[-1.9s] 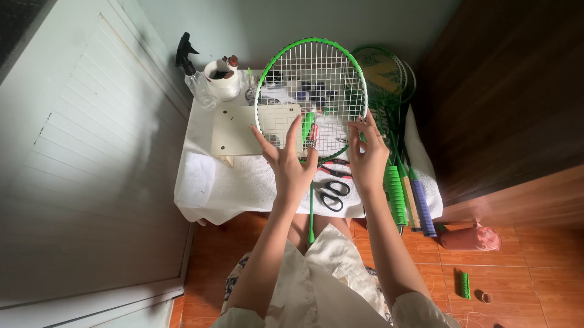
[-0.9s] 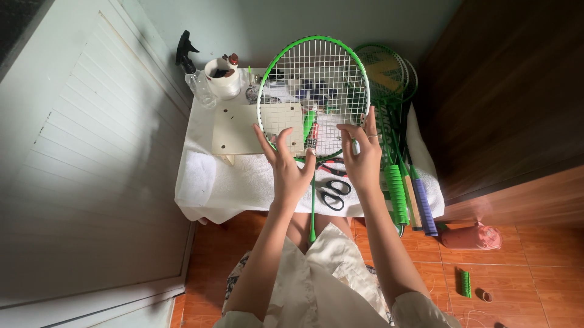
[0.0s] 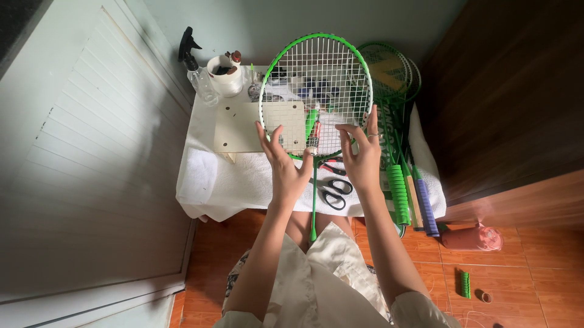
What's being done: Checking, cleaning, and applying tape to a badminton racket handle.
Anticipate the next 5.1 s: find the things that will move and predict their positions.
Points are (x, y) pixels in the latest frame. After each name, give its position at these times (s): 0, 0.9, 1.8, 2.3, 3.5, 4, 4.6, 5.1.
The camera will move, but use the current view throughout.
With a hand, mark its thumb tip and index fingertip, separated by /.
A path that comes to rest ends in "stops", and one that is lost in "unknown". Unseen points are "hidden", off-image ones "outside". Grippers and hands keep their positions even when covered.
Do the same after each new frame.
left hand: (308, 151)/(279, 125) (309, 150)/(287, 128) (315, 150)/(306, 130) (315, 151)/(308, 129) (311, 154)/(294, 131) (310, 155)/(293, 130) (306, 149)/(293, 141) (318, 170)/(323, 167)
right hand: (344, 134)/(340, 128) (336, 138)/(331, 128) (336, 139)/(332, 127) (341, 138)/(337, 128) (335, 139)/(331, 133) (329, 142)/(325, 133) (332, 143)/(329, 130) (331, 144)/(330, 130)

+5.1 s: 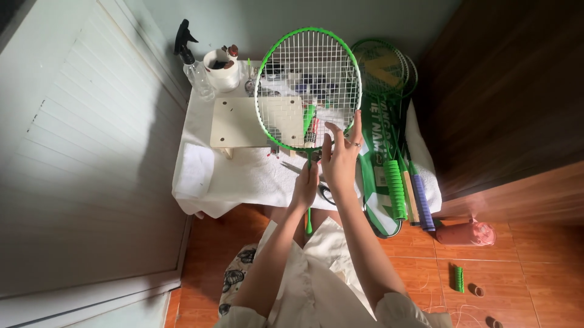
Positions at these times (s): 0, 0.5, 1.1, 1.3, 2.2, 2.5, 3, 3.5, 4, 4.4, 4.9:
left hand: (315, 164)/(320, 161) (315, 165)/(318, 170) (316, 168)/(320, 165) (324, 173)/(322, 158) (326, 174)/(323, 166) (323, 171)/(322, 160) (317, 167)/(318, 164) stops
right hand: (328, 137)/(327, 123) (334, 136)/(335, 125) (334, 150)/(346, 133) (313, 156)/(309, 142) (301, 141)/(293, 129) (307, 139)/(299, 126) (313, 144)/(306, 130) (316, 141)/(310, 130) (333, 141)/(328, 128) (332, 140)/(328, 128) (342, 138)/(338, 127)

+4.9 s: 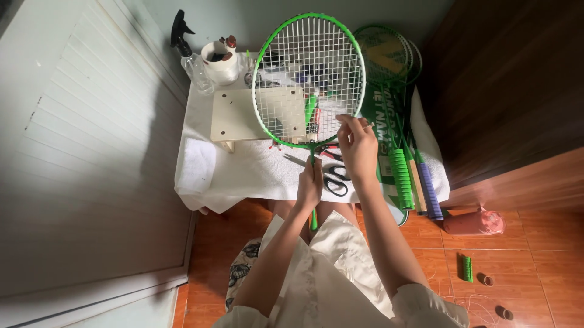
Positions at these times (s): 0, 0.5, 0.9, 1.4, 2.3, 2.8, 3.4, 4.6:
left hand: (319, 160)/(320, 161) (319, 161)/(321, 163) (318, 161)/(320, 163) (318, 160)/(321, 160) (334, 171)/(330, 165) (327, 166)/(320, 149) (318, 159)/(320, 156) (316, 158)/(318, 159)
right hand: (343, 127)/(339, 116) (353, 118)/(348, 110) (352, 116)/(347, 111) (336, 125)/(331, 121) (309, 134)/(302, 127) (312, 136)/(305, 127) (330, 132)/(322, 122) (346, 130)/(339, 120)

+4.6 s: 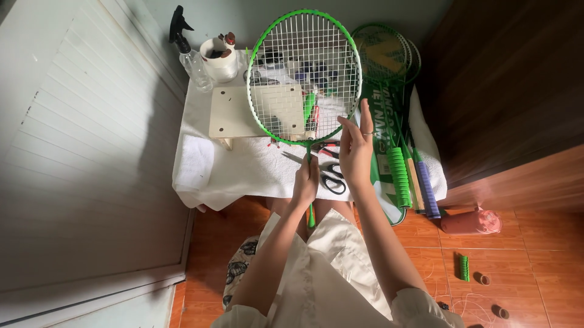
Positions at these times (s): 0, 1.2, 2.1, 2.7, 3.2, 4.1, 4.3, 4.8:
left hand: (315, 158)/(318, 159) (331, 170)/(328, 161) (316, 157)/(319, 160) (327, 164)/(320, 147) (318, 159)/(321, 156) (315, 160)/(318, 154) (330, 168)/(323, 154) (317, 155)/(319, 161)
right hand: (347, 130)/(339, 120) (301, 136)/(296, 130) (343, 132)/(337, 122) (311, 139)/(305, 131) (330, 139)/(325, 134) (319, 145)/(312, 138) (310, 144)/(304, 139) (331, 200)/(338, 184)

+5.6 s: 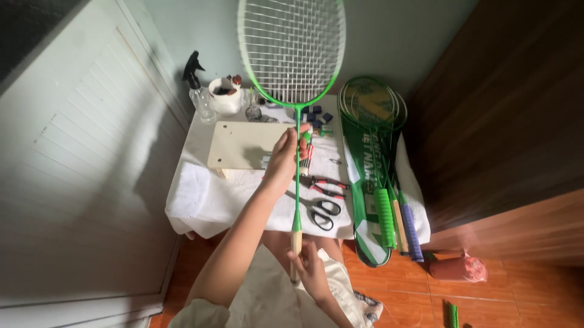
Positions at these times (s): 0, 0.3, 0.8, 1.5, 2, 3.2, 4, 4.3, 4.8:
green and white badminton racket with bare wooden handle: (292, 46) (298, 41) (294, 97) (274, 33) (229, 43) (308, 133) (307, 126) (306, 128) (308, 133)
red and black pliers: (324, 185) (324, 185) (324, 185) (324, 185) (324, 185) (364, 141) (350, 133) (347, 134) (346, 138)
left hand: (293, 131)/(307, 128) (295, 140)/(302, 135) (293, 197)/(302, 199) (252, 153)/(259, 163) (224, 99)/(234, 115) (218, 150)/(205, 162) (213, 148)/(202, 155) (211, 147)/(203, 155) (207, 155)/(195, 166)
right hand: (291, 254)/(298, 246) (306, 255)/(296, 248) (294, 257)/(286, 261) (298, 257)/(292, 228) (331, 198)/(334, 189) (378, 169)/(379, 185) (363, 160)/(368, 174) (359, 160)/(363, 175) (353, 166)/(353, 180)

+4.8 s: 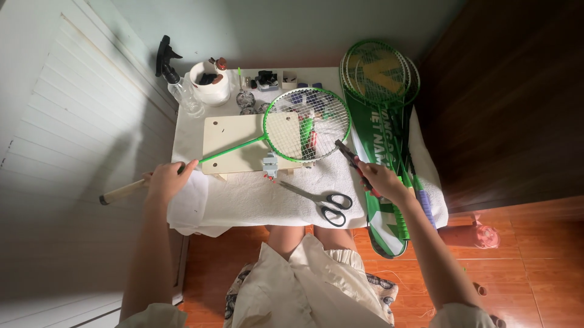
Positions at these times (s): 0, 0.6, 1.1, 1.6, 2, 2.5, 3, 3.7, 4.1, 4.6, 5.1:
green and white badminton racket with bare wooden handle: (306, 125) (304, 127) (306, 126) (306, 122) (300, 85) (315, 130) (310, 132) (314, 134) stops
red and black pliers: (357, 165) (354, 173) (350, 172) (347, 171) (364, 188) (369, 192) (360, 193) (352, 187) (350, 190) (360, 197) (400, 162)
left hand: (196, 164)/(185, 176) (194, 160)/(183, 170) (195, 161)/(182, 173) (197, 157)/(188, 166) (182, 152)/(185, 155) (187, 167)/(185, 167) (189, 169)/(187, 169) (193, 171)/(192, 172) (193, 170)/(191, 172) (191, 165)/(193, 165) (190, 158)/(192, 158)
right hand: (359, 164)/(359, 176) (358, 169)/(361, 183) (353, 169)/(351, 186) (352, 169)/(346, 179) (378, 188)/(368, 185) (379, 190)/(368, 188) (360, 185)/(370, 207) (355, 184)/(355, 203) (353, 185)/(351, 204) (370, 191)/(361, 189) (402, 151)/(396, 161)

